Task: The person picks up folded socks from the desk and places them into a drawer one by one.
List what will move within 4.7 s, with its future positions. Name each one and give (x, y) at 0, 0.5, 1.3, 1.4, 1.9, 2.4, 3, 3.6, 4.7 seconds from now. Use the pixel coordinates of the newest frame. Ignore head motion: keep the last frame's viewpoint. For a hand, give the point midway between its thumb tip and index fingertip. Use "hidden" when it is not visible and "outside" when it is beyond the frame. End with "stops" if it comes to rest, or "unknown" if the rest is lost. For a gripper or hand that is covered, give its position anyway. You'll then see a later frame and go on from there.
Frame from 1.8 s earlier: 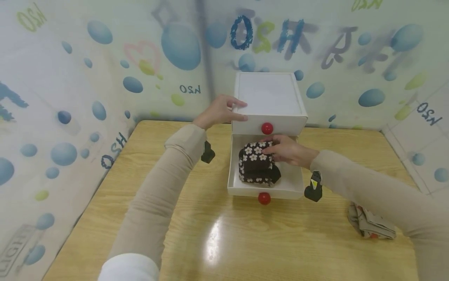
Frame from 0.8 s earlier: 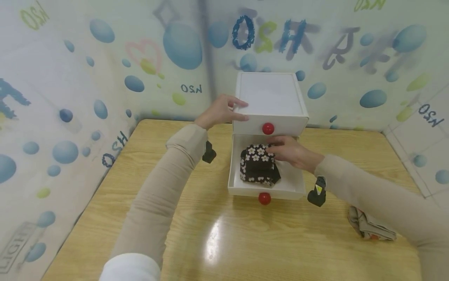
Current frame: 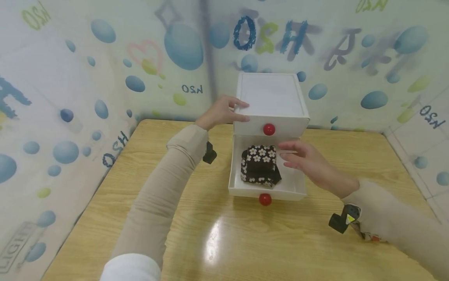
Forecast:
white drawer with red knob: (267, 194) (267, 194) (267, 194) (267, 194) (267, 194) (267, 194) (267, 194) (268, 185) (267, 157)
right hand: (276, 151) (279, 182) (266, 211) (267, 210) (264, 207) (265, 205) (264, 202) (266, 192) (264, 161)

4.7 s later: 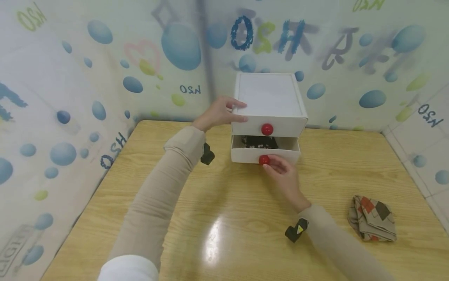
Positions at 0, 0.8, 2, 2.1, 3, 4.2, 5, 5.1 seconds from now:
white drawer with red knob: (265, 157) (264, 146) stops
right hand: (262, 161) (261, 148) (266, 156) (265, 157) (257, 160) (257, 161) (256, 167) (257, 170)

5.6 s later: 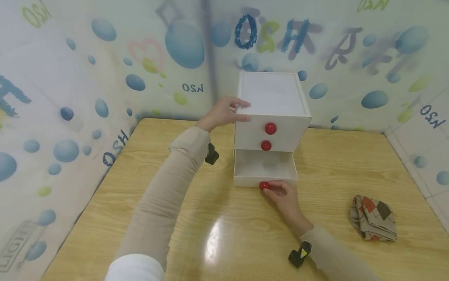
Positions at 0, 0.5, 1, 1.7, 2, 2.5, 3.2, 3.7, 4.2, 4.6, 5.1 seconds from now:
white drawer with red knob: (265, 183) (265, 198) stops
right hand: (262, 187) (263, 205) (263, 209) (271, 210) (298, 204) (354, 184) (376, 199) (371, 201) stops

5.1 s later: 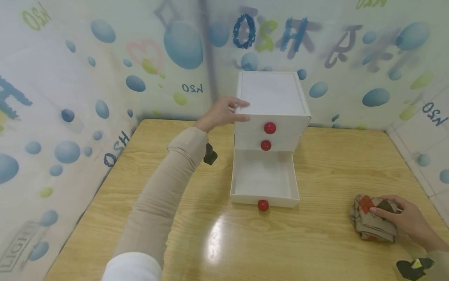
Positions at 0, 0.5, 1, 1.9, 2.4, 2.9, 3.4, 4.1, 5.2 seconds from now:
beige argyle folded socks: (375, 218) (374, 218) (370, 208) (328, 181) (292, 173) (274, 173) (264, 174) stops
right hand: (373, 203) (374, 202) (374, 194) (329, 166) (291, 157) (273, 157) (264, 160) (259, 160) (270, 155)

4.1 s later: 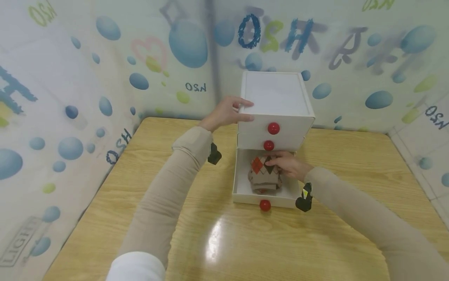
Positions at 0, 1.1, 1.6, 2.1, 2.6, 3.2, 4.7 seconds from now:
white drawer with red knob: (267, 201) (267, 201) (267, 201) (267, 201) (267, 201) (267, 201) (268, 187)
right hand: (262, 160) (273, 156) (276, 174) (272, 195) (269, 207) (265, 211) (266, 193)

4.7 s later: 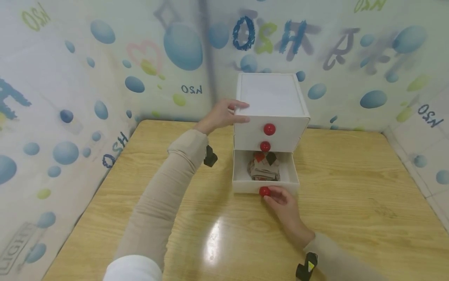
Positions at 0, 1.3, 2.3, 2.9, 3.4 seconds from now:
white drawer with red knob: (265, 188) (263, 162) (262, 158) stops
right hand: (263, 194) (260, 166) (259, 161) stops

